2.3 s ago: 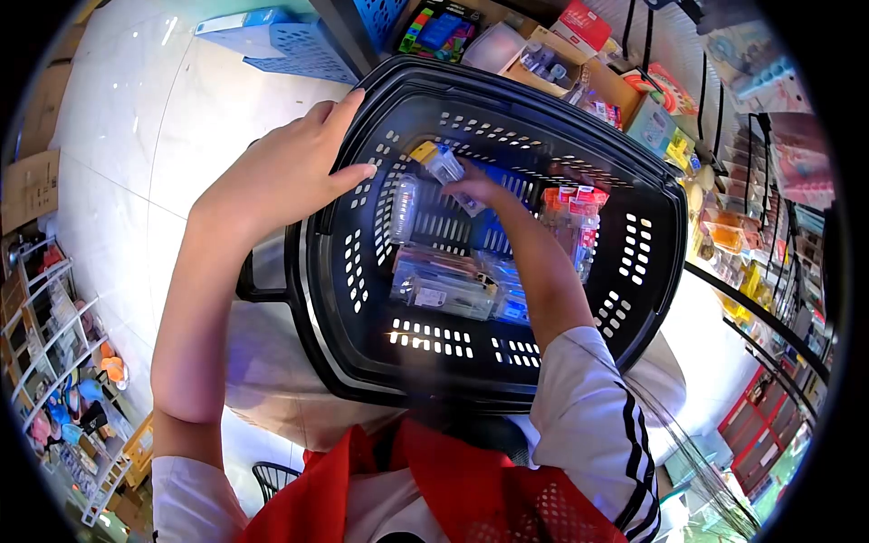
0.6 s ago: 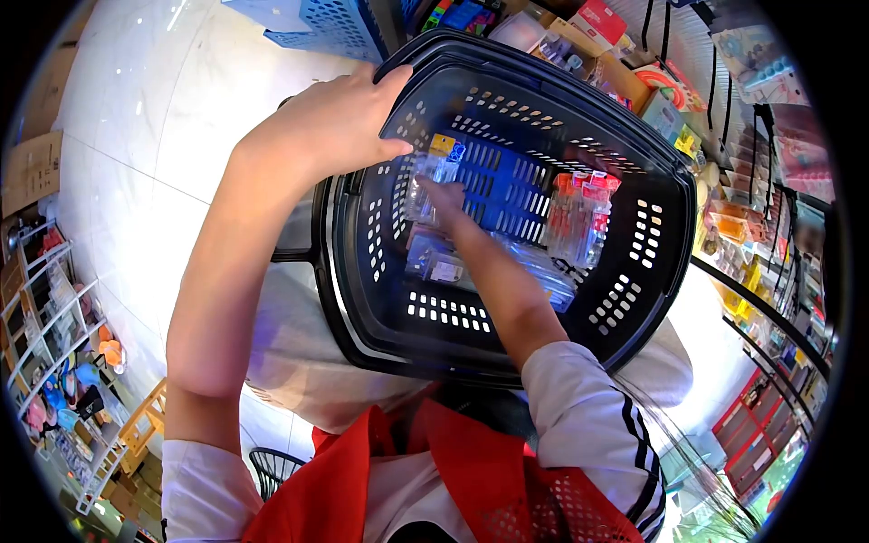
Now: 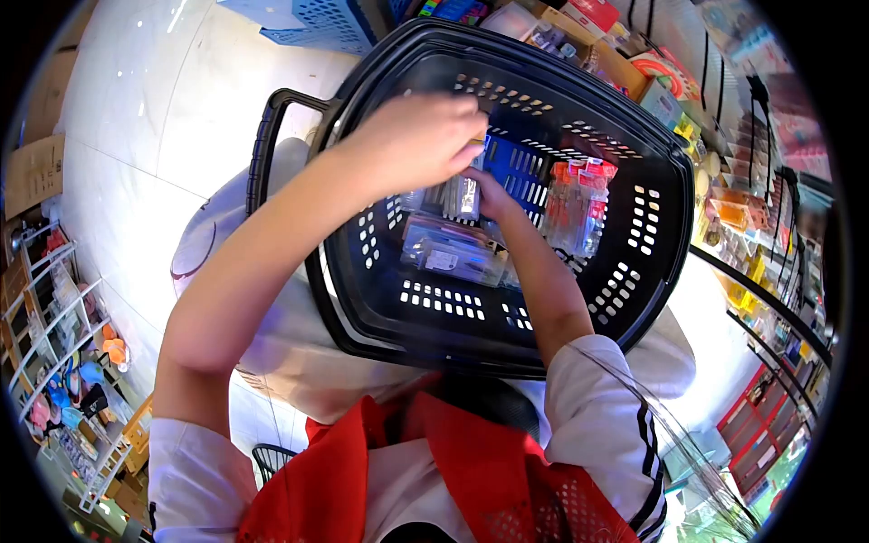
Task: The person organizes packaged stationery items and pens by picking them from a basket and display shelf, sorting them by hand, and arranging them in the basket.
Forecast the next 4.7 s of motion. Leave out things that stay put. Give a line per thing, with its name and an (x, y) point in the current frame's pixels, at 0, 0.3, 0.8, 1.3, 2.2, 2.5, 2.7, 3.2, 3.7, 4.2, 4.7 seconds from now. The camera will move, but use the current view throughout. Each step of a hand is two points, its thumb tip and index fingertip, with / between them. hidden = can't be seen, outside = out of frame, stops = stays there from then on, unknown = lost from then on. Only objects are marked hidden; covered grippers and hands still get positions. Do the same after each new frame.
bunch of yellow-topped stationery packs: (463, 190) (510, 180) (516, 182) (509, 179) (425, 153) (424, 158) stops
clear plastic compass case: (414, 188) (414, 191) (408, 175) (409, 148) (335, 66) (409, 122) (465, 180) (540, 289) (484, 155) (472, 137) (474, 133)
left hand: (463, 152)/(463, 132) (430, 175)/(432, 174) (419, 191)/(423, 192) (421, 182)/(420, 176) (401, 64)/(392, 36) (500, 84)/(487, 67) (522, 55)/(523, 87) (550, 218)/(518, 197) (396, 98)/(387, 25) (397, 99)/(391, 36) (403, 101)/(394, 41)
right hand: (461, 170)/(452, 170) (512, 178)/(496, 182) (515, 179)/(503, 180) (503, 175)/(493, 174) (417, 160)/(432, 156) (423, 148)/(422, 142) (476, 118)/(452, 105) (509, 277)/(525, 222) (476, 167)/(489, 152) (479, 142)/(488, 141) (491, 140)/(490, 146)

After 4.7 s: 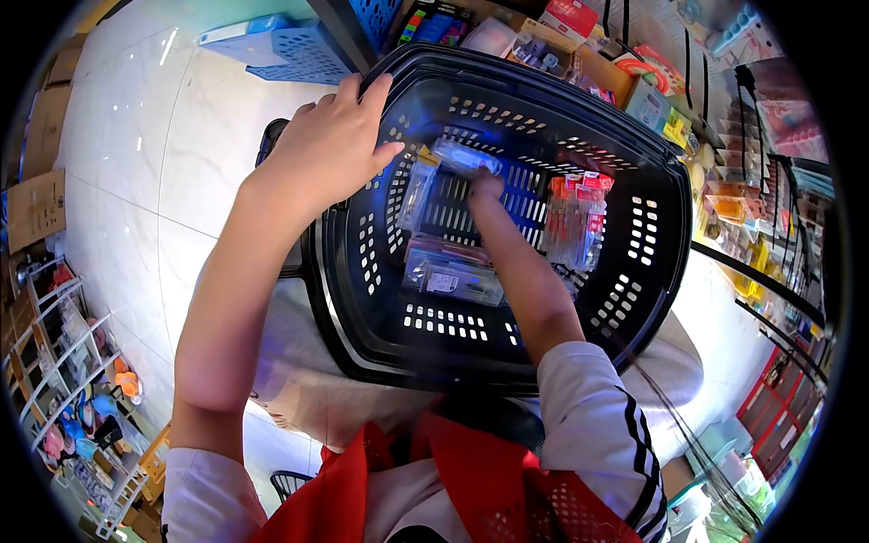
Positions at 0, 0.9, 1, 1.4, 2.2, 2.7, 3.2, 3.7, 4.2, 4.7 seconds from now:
bunch of yellow-topped stationery packs: (417, 189) (417, 189) (417, 189) (417, 189) (417, 187) (420, 181) (418, 183) (416, 186) (412, 197) (410, 205)
left hand: (389, 141)/(375, 80) (397, 139)/(391, 78) (396, 139)/(392, 77) (398, 133)/(399, 72) (401, 130)/(398, 70) (402, 130)/(404, 68) (407, 130)/(407, 65) (404, 131)/(408, 67) (405, 134)/(403, 71) (405, 135)/(395, 68)
right hand: (484, 161)/(484, 166) (470, 157)/(473, 172) (474, 159)/(476, 173) (486, 156)/(475, 161) (396, 217)/(415, 209) (405, 170)/(431, 169) (407, 183)/(431, 191) (415, 157)/(435, 170) (420, 153)/(431, 156) (412, 162)/(423, 163)

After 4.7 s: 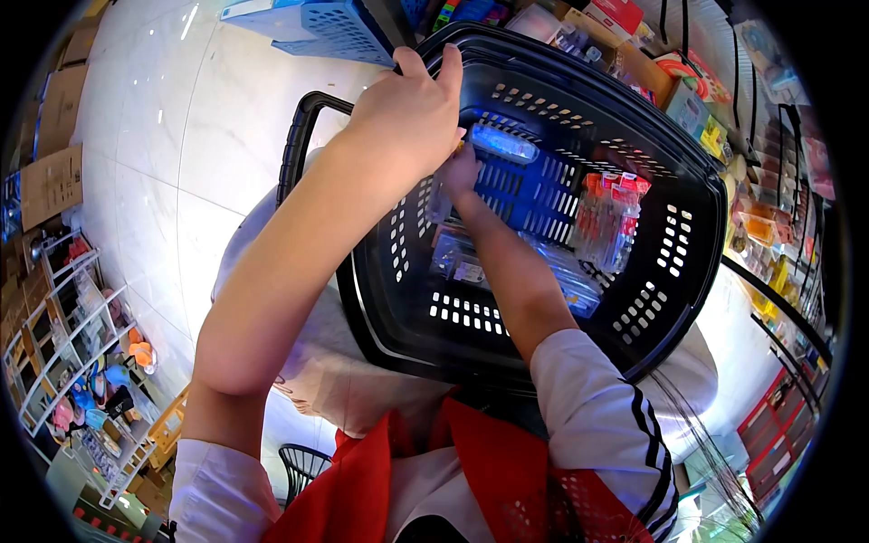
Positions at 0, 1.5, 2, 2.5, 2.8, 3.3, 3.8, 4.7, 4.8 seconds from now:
black plastic shopping basket: (530, 212) (548, 231) (558, 228) (558, 234) (565, 236) (572, 234) (594, 257) (611, 278) (610, 276)
bunch of yellow-topped stationery packs: (441, 190) (492, 187) stops
left hand: (448, 125)/(439, 52) (454, 121)/(466, 47) unknown
right hand: (445, 145)/(456, 147) (631, 259)/(614, 242) (704, 305)/(731, 292) (695, 316)/(720, 299) (693, 322)/(715, 308) (670, 321)/(709, 299) (680, 347)/(712, 324) (689, 366)/(714, 351) (689, 363)/(714, 349)

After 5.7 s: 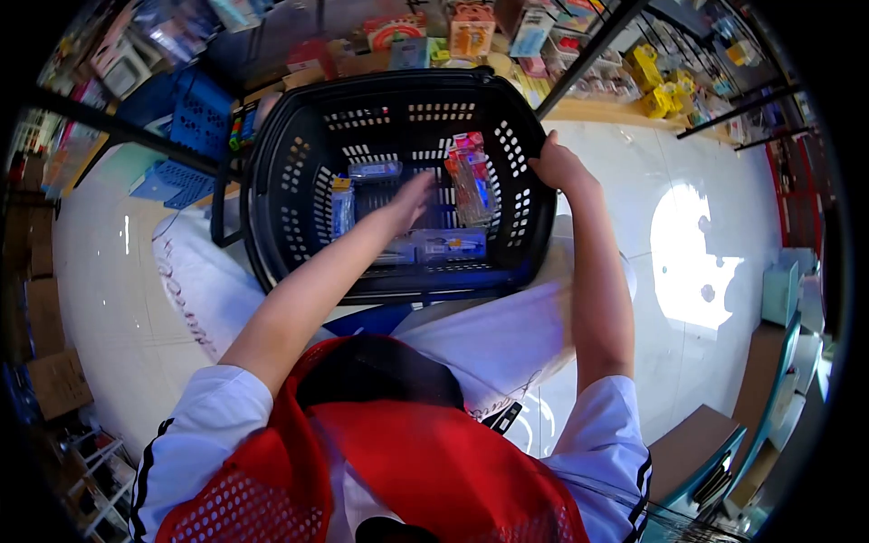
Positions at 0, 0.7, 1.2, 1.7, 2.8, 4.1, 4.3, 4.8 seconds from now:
black plastic shopping basket: (399, 190) (405, 193) (392, 188) (389, 187) (320, 200) stops
bunch of blue craft pen packs: (168, 27) (168, 27) (168, 27) (168, 27) (168, 27) (193, 140) (214, 150) (204, 136)
left hand: (430, 169)/(430, 176) (473, 156)/(489, 166) (441, 156)/(460, 162) (358, 185)/(362, 178) (237, 203)/(237, 187) (170, 174)/(199, 150) (209, 175)/(220, 149) (189, 168)/(210, 150)
right hand: (532, 161)/(556, 137) (539, 159)/(549, 142) (533, 154)/(543, 134) (521, 126)/(528, 118) (193, 87)/(212, 30) (167, 122)/(178, 110) (208, 149)/(224, 131) (204, 144)/(214, 123)

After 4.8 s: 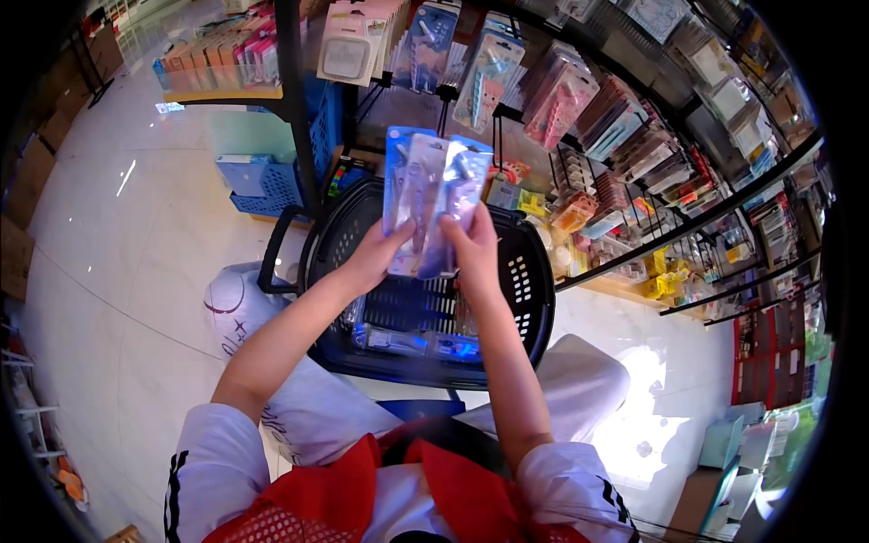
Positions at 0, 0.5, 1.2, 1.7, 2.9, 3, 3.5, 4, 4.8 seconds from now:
bunch of blue craft pen packs: (432, 204) (355, 143) (340, 124) (349, 130) (333, 142) (356, 160) (395, 229) stops
stack of blue and pink pen packs: (428, 48) (428, 48) (417, 39) (422, 47) (440, 108) (434, 134) (431, 242) hidden hidden
left hand: (412, 222)/(425, 217) (363, 161)/(355, 135) (351, 155)/(357, 130) (359, 167)/(362, 140) (345, 174)/(341, 137) (363, 194)/(361, 154) (417, 227)/(425, 223) (384, 210)/(417, 212) (418, 226)/(425, 217)
right hand: (445, 217)/(452, 203) (392, 150)/(396, 132) (400, 37)/(429, 32) (424, 28)/(425, 27) (425, 37)/(414, 58) (419, 61)/(407, 82) (429, 183)/(423, 192) (400, 239)/(457, 184) (443, 225)/(438, 214)

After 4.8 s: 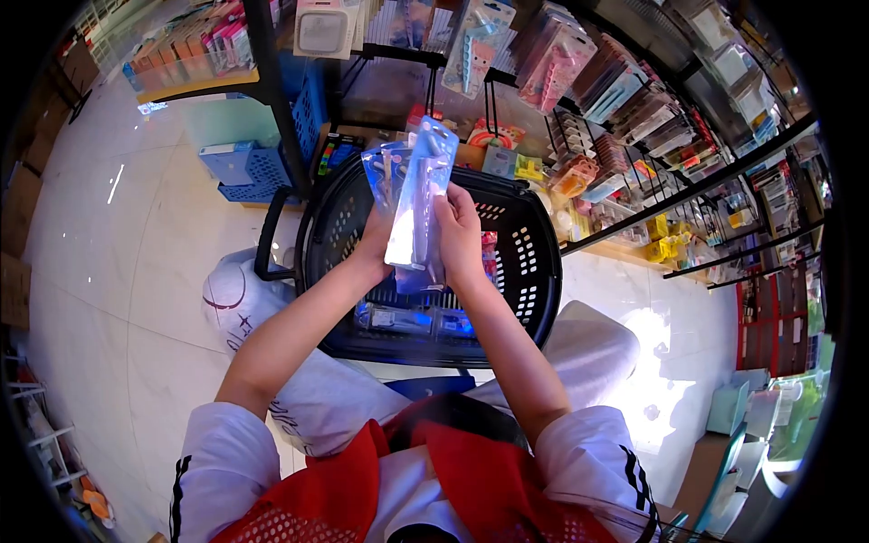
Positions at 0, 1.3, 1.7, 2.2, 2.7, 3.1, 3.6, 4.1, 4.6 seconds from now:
bunch of blue craft pen packs: (394, 204) (399, 189) (363, 167) (374, 169) (386, 174) (405, 197) (414, 221) (386, 196) (359, 176)
single blue craft pen pack: (422, 193) (489, 227) (452, 271) (444, 273) (442, 272) (448, 278) (448, 278) (448, 278) hidden
lilac cartoon pen pack: hidden (423, 154) (398, 141) (405, 149) (409, 161) (434, 174) (446, 210) (441, 188) (452, 275)
left hand: (413, 201)/(420, 190) (409, 196)/(403, 174) (371, 169)/(363, 148) (383, 176)/(379, 165) (392, 184)/(385, 181) (417, 206)/(403, 186) (428, 222)/(418, 204) (392, 173)/(397, 169) (337, 145)/(347, 138)
right hand: (440, 198)/(434, 187) (500, 209)/(495, 208) (444, 272)/(450, 266) (434, 275)/(446, 272) (439, 283)/(438, 276) (452, 198)/(441, 222) (448, 220)/(451, 219) (452, 176)/(439, 178) (457, 268)/(459, 259)

